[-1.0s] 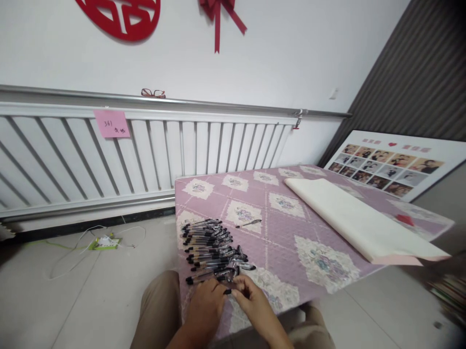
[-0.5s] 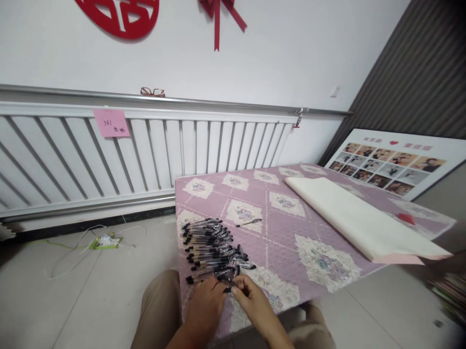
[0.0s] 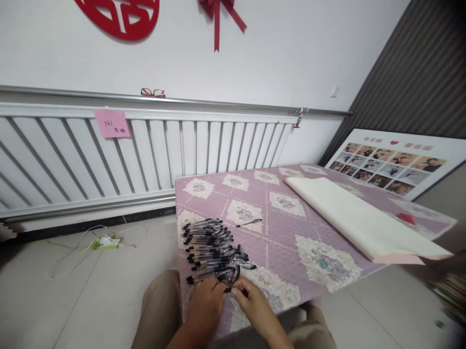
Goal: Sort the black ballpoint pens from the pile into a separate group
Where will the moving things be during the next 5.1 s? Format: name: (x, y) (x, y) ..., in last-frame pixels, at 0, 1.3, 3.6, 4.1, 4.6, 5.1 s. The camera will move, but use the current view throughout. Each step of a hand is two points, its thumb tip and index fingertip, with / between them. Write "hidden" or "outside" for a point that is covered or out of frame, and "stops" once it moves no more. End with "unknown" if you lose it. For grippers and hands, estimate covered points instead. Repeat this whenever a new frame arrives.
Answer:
black ballpoint pen: (249, 223) (249, 223) (263, 220) (257, 250) (244, 312) (233, 293)
black ballpoint pen: (226, 290) (208, 292) hidden (211, 285) stops
right hand: (234, 289)/(235, 294) (244, 276)/(243, 279) (265, 230)/(263, 231) unknown

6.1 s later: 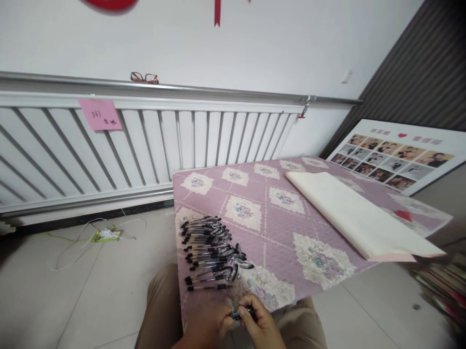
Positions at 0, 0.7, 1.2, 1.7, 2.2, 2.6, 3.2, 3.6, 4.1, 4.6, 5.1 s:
black ballpoint pen: (235, 315) (232, 309) (231, 309) (231, 306) (230, 322) (227, 328) (224, 302) (225, 299) (225, 296) (225, 292) (225, 291)
left hand: (229, 320)/(232, 326) (225, 314)/(226, 319) (223, 314)/(225, 316) (224, 312)/(225, 316) (230, 321)/(226, 321) (218, 330)/(219, 328) (218, 307)/(228, 302) (221, 304)/(228, 303) (221, 302)/(229, 297) (222, 297)/(225, 299) (221, 295)/(226, 296)
right hand: (238, 304)/(239, 310) (240, 301)/(237, 304) (240, 300)/(239, 309) (238, 296)/(241, 307) (234, 323)/(229, 326) (229, 332)/(229, 339) (243, 293)/(248, 302) (233, 290)/(240, 306) (232, 285)/(239, 301) (232, 289)/(233, 294) (232, 286)/(233, 294)

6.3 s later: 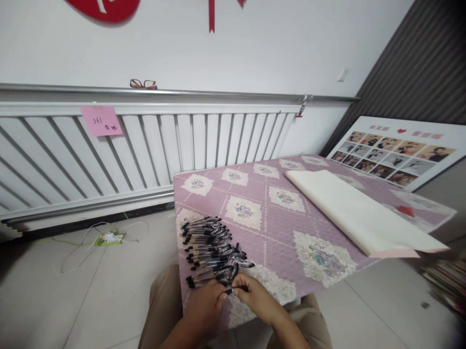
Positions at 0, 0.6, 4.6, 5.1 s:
right hand: (234, 290)/(234, 290) (245, 291)/(239, 289) unknown

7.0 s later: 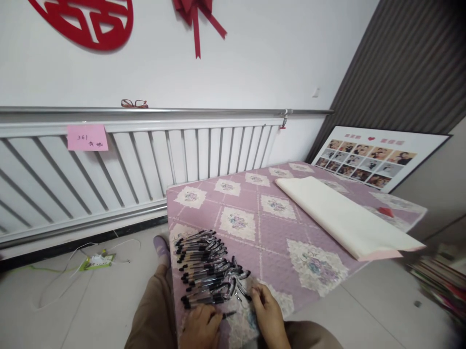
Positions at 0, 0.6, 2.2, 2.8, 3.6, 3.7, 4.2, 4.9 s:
black ballpoint pen: (223, 316) (223, 317) (218, 307) stops
right hand: (252, 289)/(249, 289) (252, 293)/(249, 290) (240, 275)/(242, 260) (236, 275)/(238, 262) (229, 281)/(228, 264) (228, 282)/(227, 263) (223, 276)/(225, 255) (228, 263)/(231, 246)

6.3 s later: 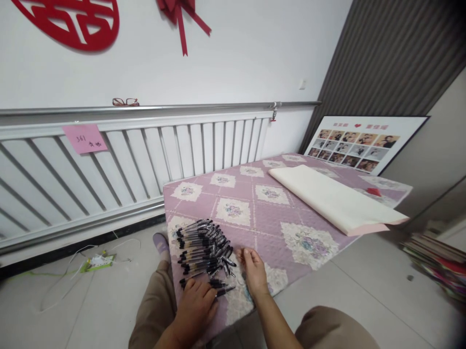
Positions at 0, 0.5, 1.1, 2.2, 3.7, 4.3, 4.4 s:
black pen cap: (242, 252) (241, 253) (242, 255) (239, 286) (226, 289) (233, 285) (232, 285)
left hand: (216, 299)/(216, 295) (216, 295)/(218, 287) (220, 292)/(224, 292) (217, 293)/(221, 285) (212, 296)/(217, 278) (214, 290)/(217, 289) (213, 290)/(217, 290)
right hand: (244, 249)/(240, 251) (244, 249)/(240, 250) (245, 251)/(242, 250) (232, 284)/(230, 289) (224, 292)/(215, 286) (229, 286)/(224, 287) (228, 287)/(223, 287)

